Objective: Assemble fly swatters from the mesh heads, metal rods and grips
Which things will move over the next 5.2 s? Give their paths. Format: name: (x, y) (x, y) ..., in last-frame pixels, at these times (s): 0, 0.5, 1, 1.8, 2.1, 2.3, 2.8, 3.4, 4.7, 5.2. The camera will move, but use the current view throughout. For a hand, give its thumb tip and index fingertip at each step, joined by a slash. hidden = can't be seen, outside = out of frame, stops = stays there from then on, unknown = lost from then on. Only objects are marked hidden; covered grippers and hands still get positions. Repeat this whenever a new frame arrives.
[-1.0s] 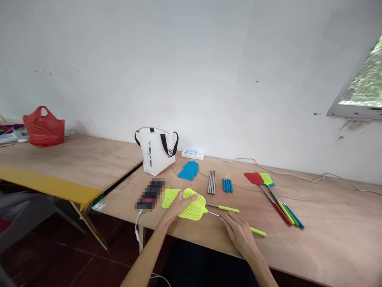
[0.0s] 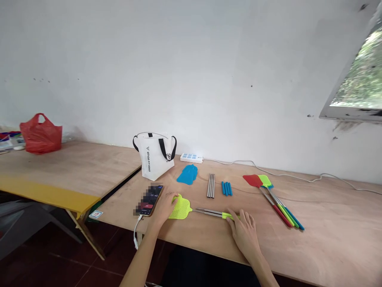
lime green fly swatter: (182, 208) (190, 196) stops
lime green mesh head: (176, 199) (177, 204) (173, 215) (190, 194) (191, 196) (192, 196) (197, 198) (206, 207) (196, 212) (193, 208)
metal rod with lime green grip: (218, 212) (231, 211) (232, 211) (238, 205) (232, 207) (231, 208) (232, 210) (248, 223) (231, 218) (227, 213)
left hand: (178, 200)/(181, 198) (177, 203)/(176, 193) (173, 220)/(170, 203) (191, 189)/(190, 186) (190, 189)/(189, 187) (192, 191)/(192, 188) (198, 195)/(195, 192) (207, 201)/(206, 201) (193, 206)/(192, 198) (187, 201)/(186, 196)
right hand: (229, 219)/(228, 212) (243, 215)/(242, 214) (242, 215)/(243, 214) (248, 213)/(243, 208) (243, 214)/(237, 209) (242, 215)/(235, 210) (242, 216)/(234, 210) (228, 217)/(223, 215) (249, 221)/(248, 222) (244, 219)/(243, 217)

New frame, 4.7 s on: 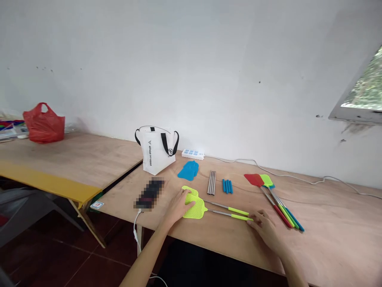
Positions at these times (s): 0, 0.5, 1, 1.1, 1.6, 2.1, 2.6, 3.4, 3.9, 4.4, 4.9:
lime green fly swatter: (192, 193) (192, 193) (192, 193) (192, 193) (192, 193) (192, 193) (192, 193) (192, 193) (199, 192) (227, 165) (254, 180)
lime green mesh head: (195, 208) (193, 203) (193, 202) (193, 202) (193, 202) (193, 202) (193, 202) (193, 202) (192, 203) (222, 169) (242, 178)
metal rod with lime green grip: (230, 215) (226, 210) (226, 210) (226, 210) (226, 210) (226, 210) (226, 210) (226, 210) (228, 214) (247, 199) (261, 203)
left hand: (193, 202)/(192, 194) (187, 196)/(186, 192) (187, 195)/(186, 189) (187, 195)/(186, 189) (187, 196)/(187, 190) (187, 196)/(187, 190) (187, 196)/(187, 190) (186, 195)/(186, 189) (193, 193)/(191, 183) (188, 187)/(187, 182) (195, 202)/(197, 201)
right hand: (248, 220)/(247, 220) (244, 217)/(242, 215) (243, 216)/(243, 208) (243, 216)/(242, 208) (242, 216)/(242, 208) (242, 216)/(242, 208) (243, 216)/(241, 207) (243, 217)/(237, 208) (239, 218)/(236, 218) (256, 212)/(254, 208) (273, 219)/(266, 210)

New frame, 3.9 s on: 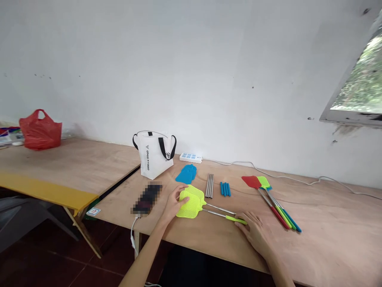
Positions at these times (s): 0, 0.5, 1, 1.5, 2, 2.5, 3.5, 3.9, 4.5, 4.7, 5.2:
lime green fly swatter: (196, 195) (224, 168) (251, 182) stops
lime green mesh head: (190, 207) (219, 172) (239, 181) (242, 182) stops
metal rod with lime green grip: (226, 217) (244, 201) (258, 205) (258, 207) (258, 207) (258, 207) (258, 207) (258, 207) (258, 207) (258, 207) (259, 201)
left hand: (190, 197)/(188, 187) (185, 190)/(185, 186) (192, 206)/(195, 205) (192, 206)/(195, 205) (193, 206)/(195, 205) (193, 207)/(196, 201) stops
right hand: (237, 221)/(235, 221) (253, 214)/(252, 211) (270, 221)/(264, 212) (267, 220)/(270, 222) (266, 218)/(269, 215) (232, 222)/(229, 213) (232, 222)/(229, 213) (232, 221)/(228, 213) (246, 216)/(244, 209) (259, 210)/(261, 206) (260, 203)/(262, 204)

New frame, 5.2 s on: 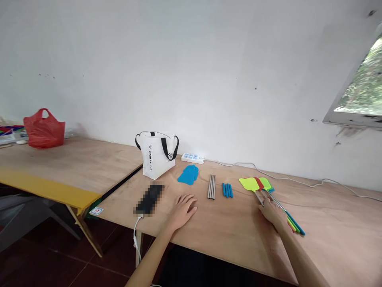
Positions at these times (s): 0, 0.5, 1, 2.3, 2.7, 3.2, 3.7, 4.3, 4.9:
blue mesh head: (188, 176) (188, 176) (188, 176) (191, 175) (192, 179) (183, 196) (184, 196) (182, 196) (178, 198)
metal rod: (214, 187) (214, 187) (214, 187) (214, 187) (217, 188) (224, 226) (208, 214) (208, 213) (209, 216)
metal rod: (213, 187) (213, 187) (213, 187) (213, 187) (215, 188) (226, 226) (209, 211) stops
blue grip: (229, 191) (229, 191) (229, 191) (229, 191) (229, 191) (229, 191) (229, 191) (229, 190) (236, 197)
blue grip: (231, 191) (231, 191) (231, 191) (231, 191) (231, 191) (231, 191) (231, 191) (231, 189) (238, 197)
left hand: (196, 207)/(198, 202) (196, 208)/(198, 202) (196, 208)/(198, 202) (196, 179)/(187, 171) (195, 185)/(187, 175) (183, 204)/(177, 192) (182, 200)/(180, 192) (182, 200)/(180, 192) (188, 209)/(189, 205)
right hand: (263, 205)/(265, 206) (270, 211)/(267, 211) (265, 200)/(262, 197) (221, 203)/(214, 196) (218, 209)/(212, 202) (231, 241)/(228, 236) (223, 220)/(215, 217) (233, 197)/(229, 195) (241, 204)/(236, 199)

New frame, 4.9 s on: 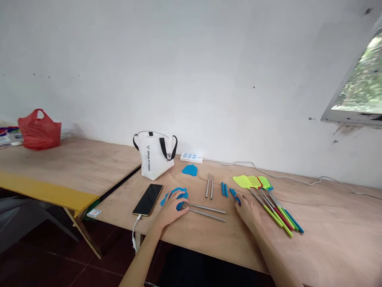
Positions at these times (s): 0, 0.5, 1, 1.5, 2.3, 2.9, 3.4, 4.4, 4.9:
blue grip: (235, 196) (237, 213) (237, 213) (241, 214) (240, 213) (237, 211) (234, 215) (224, 220) (225, 220)
blue grip: (237, 196) (240, 213) (240, 214) (245, 217) (244, 216) (246, 215) (245, 216) (237, 221) (245, 214)
left hand: (187, 208)/(188, 205) (188, 206)/(186, 207) (188, 207)/(186, 207) (192, 206)/(191, 208) (202, 209)/(203, 210) (206, 213)/(206, 216) (207, 214)/(206, 217) (204, 216)/(205, 216) (210, 211)/(209, 209)
right hand: (240, 202)/(235, 198) (248, 224)/(242, 214) (244, 220)/(242, 216) (244, 219)/(243, 212) (242, 217)/(244, 218) (244, 217)/(242, 216) (243, 217)/(239, 216) (242, 223)/(244, 225) (250, 218)/(252, 219)

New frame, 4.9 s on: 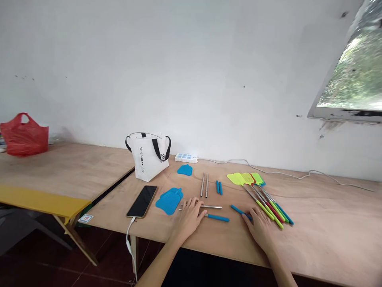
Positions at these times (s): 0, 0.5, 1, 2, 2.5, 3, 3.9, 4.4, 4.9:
blue mesh head: (168, 202) (168, 202) (168, 202) (168, 202) (168, 202) (172, 198) (173, 194) (182, 199) (189, 199)
metal rod: (205, 214) (205, 214) (205, 214) (205, 214) (205, 214) (197, 213) (195, 227) (221, 207) (219, 212)
metal rod: (207, 206) (204, 210) (204, 210) (198, 214) (200, 210) stops
blue grip: (218, 218) (218, 218) (218, 218) (218, 218) (218, 218) (217, 218) (213, 225) (231, 231) (260, 242)
blue grip: (239, 210) (240, 211) (233, 212) (218, 216) stops
left hand: (205, 209)/(204, 208) (210, 210)/(203, 210) (207, 211)/(204, 213) (210, 218)/(205, 218) (201, 210)/(206, 211) (177, 202)/(175, 197) (173, 185)/(174, 187) (184, 189)/(181, 187) (186, 188)/(182, 188)
right hand: (244, 214)/(246, 215) (244, 214)/(246, 216) (240, 215)/(239, 217) (229, 219)/(226, 218) (232, 215)/(225, 212) (223, 221)/(219, 219) (213, 226)/(211, 229) (231, 220)/(224, 209) (228, 224)/(220, 210)

